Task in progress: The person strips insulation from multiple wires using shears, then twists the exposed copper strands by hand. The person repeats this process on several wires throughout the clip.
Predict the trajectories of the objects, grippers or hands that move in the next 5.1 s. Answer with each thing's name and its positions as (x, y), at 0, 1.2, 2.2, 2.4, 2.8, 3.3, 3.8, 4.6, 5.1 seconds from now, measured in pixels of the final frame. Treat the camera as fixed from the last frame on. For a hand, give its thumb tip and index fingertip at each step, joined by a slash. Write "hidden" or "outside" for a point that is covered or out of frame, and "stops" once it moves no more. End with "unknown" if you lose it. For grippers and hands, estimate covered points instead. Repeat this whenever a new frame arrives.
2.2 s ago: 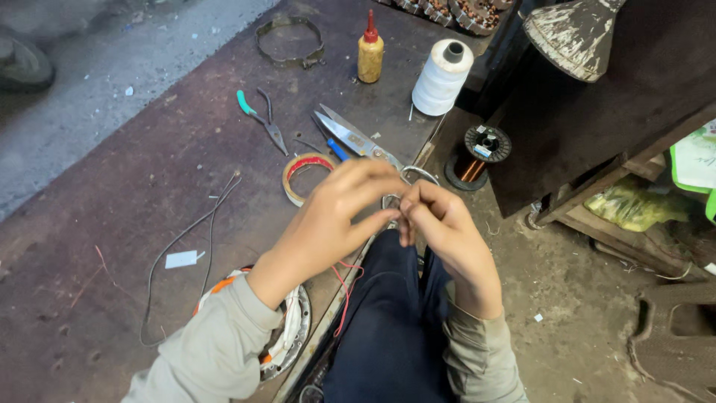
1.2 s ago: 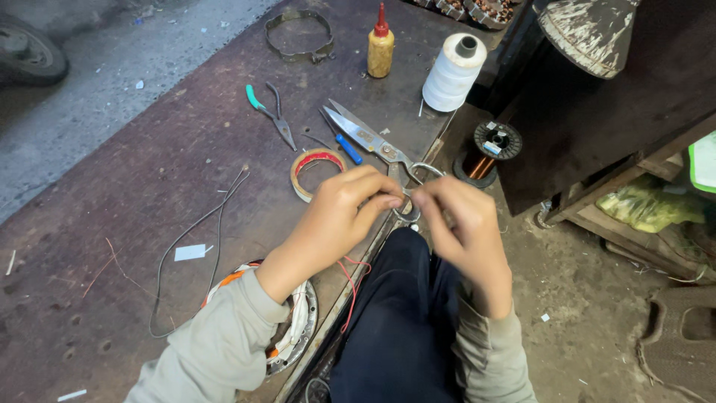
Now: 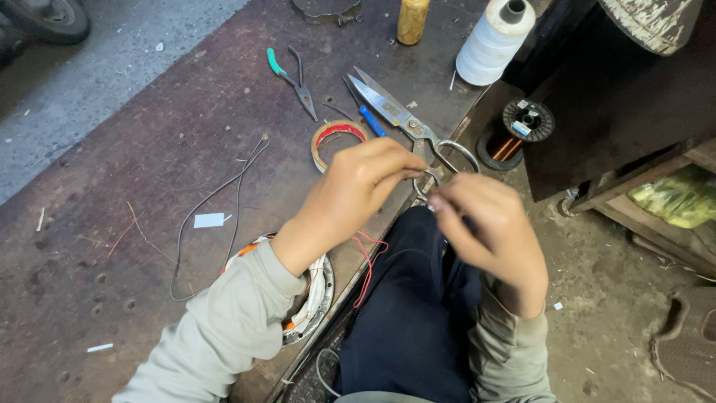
small bunch of copper strands: (428, 179) (433, 176) (436, 171) (430, 171) (441, 172) (438, 178) (435, 179) (434, 169) (442, 166)
left hand: (408, 175)/(419, 164) (423, 182)/(423, 170) (425, 181)/(429, 169) (419, 171)/(422, 159) (426, 172)/(439, 162) (430, 189)/(429, 175) (425, 197)/(419, 184) (426, 180)/(410, 157) (434, 176)/(442, 172)
right hand: (437, 203)/(439, 200) (429, 189)/(435, 188) (430, 179)/(432, 173) (423, 190)/(425, 184) (434, 185)/(436, 182) (430, 192)/(433, 183) (443, 189)/(451, 172) (448, 172)/(467, 168) (449, 171)/(463, 169)

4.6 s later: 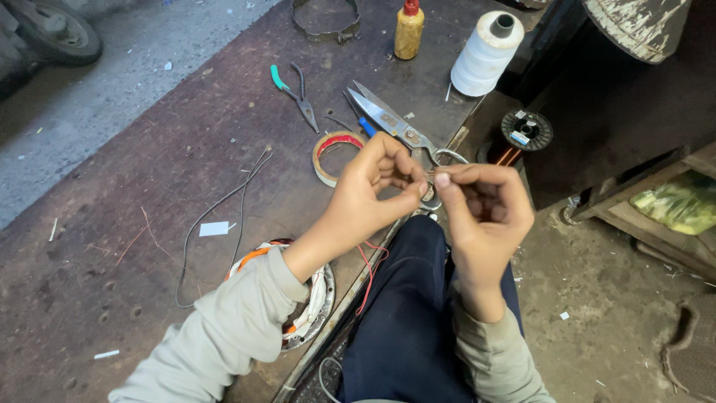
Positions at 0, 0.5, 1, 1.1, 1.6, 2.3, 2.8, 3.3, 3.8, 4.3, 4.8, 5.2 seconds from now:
small bunch of copper strands: (431, 178) (438, 175) (420, 176) (421, 171) (433, 175) (434, 170) (416, 178) (434, 179) (424, 184) (427, 181) (435, 181) (418, 179)
left hand: (423, 189)/(408, 167) (431, 185)/(439, 181) (414, 178)/(414, 165) (411, 167)/(410, 155) (425, 184)/(431, 178) (423, 174)/(431, 171) (407, 189)/(409, 176) (429, 193)/(422, 184) (418, 184)/(414, 178) (426, 195)/(415, 183) (428, 196)/(418, 190) (413, 178)/(405, 167)
right hand: (444, 181)/(462, 176) (445, 180)/(458, 177) (420, 198)/(427, 193) (432, 183)/(444, 186) (442, 174)/(463, 188) (441, 173)/(458, 185) (420, 195)/(430, 195) (446, 178)/(476, 191) (432, 195)/(464, 198) (428, 185)/(455, 198) (444, 182)/(476, 196) (421, 195)/(453, 200)

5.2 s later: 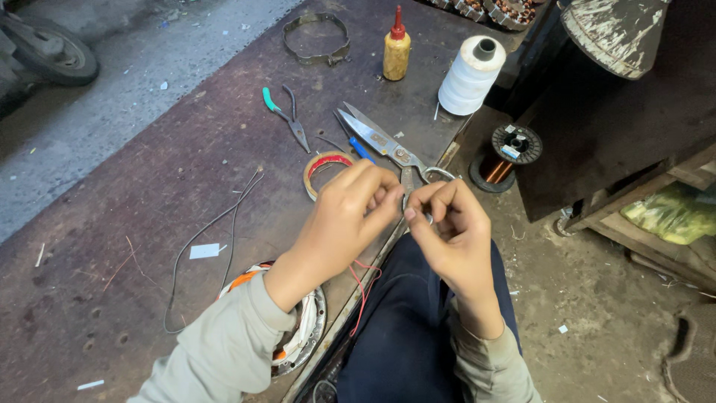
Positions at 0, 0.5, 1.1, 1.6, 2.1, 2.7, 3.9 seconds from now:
small bunch of copper strands: (405, 198) (416, 200) (404, 196) (417, 201) (421, 203) (426, 203) (420, 197)
left hand: (400, 197)/(393, 187) (410, 209)/(407, 194) (399, 192)/(404, 199) (406, 203)/(412, 200) (406, 205)/(410, 196) (410, 212)/(420, 201) (407, 203)/(410, 192)
right hand: (409, 213)/(440, 218) (425, 199)/(452, 204) (412, 208)/(423, 209) (427, 206)/(443, 201) (427, 210)/(432, 199) (432, 200)/(442, 195) (419, 207)/(432, 200)

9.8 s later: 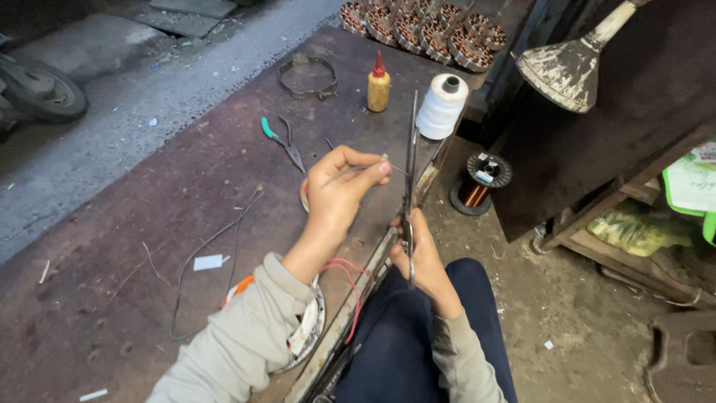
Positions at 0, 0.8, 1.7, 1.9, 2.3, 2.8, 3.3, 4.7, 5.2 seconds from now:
large metal shears: (408, 197) (407, 204) (409, 204) (410, 203) (404, 205) (452, 200) (420, 200) (392, 216) (453, 190)
short gray insulated wire: (364, 168) (366, 179) (388, 183) (377, 185) (381, 178) (378, 174) (358, 163) (333, 150) (341, 154)
left hand: (383, 165)/(377, 161) (384, 176)/(374, 175) (389, 186)/(390, 175) (386, 186)/(385, 177) (388, 182)/(385, 178) (385, 175)/(384, 170) (373, 166)/(373, 159) (336, 144)/(343, 146) (353, 149)/(355, 154)
right hand: (393, 244)/(396, 224) (384, 244)/(409, 237) (387, 256)/(408, 221) (385, 252)/(423, 231) (383, 243)/(410, 234) (448, 223)/(428, 221) (406, 248)/(421, 228) (394, 258)/(400, 252) (457, 207)/(433, 219)

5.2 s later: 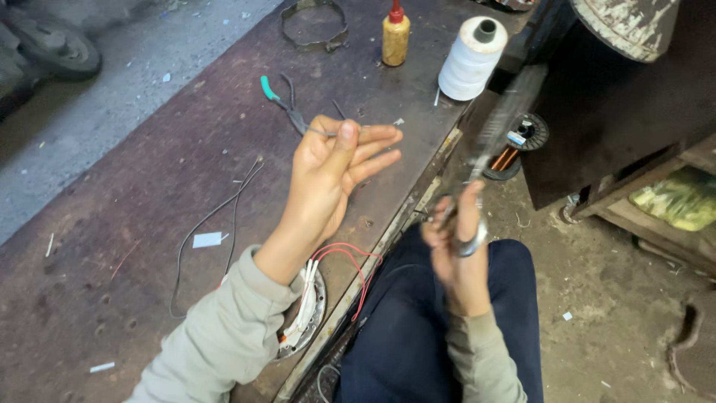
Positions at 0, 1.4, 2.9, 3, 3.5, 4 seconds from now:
large metal shears: (475, 174) (418, 199) (441, 189) (438, 192) (426, 198) (436, 198)
short gray insulated wire: (333, 134) (365, 142) (365, 151) (360, 150) (382, 162) (397, 180)
left hand: (348, 128)/(353, 133) (369, 148)/(371, 132) (379, 153)/(386, 151) (375, 150)/(383, 147) (400, 170)/(405, 168) (403, 186)/(413, 177)
right hand: (478, 196)/(449, 207) (397, 255)/(419, 213) (425, 237)/(419, 206) (423, 247)/(424, 208) (407, 266)/(429, 206) (398, 249)/(442, 213)

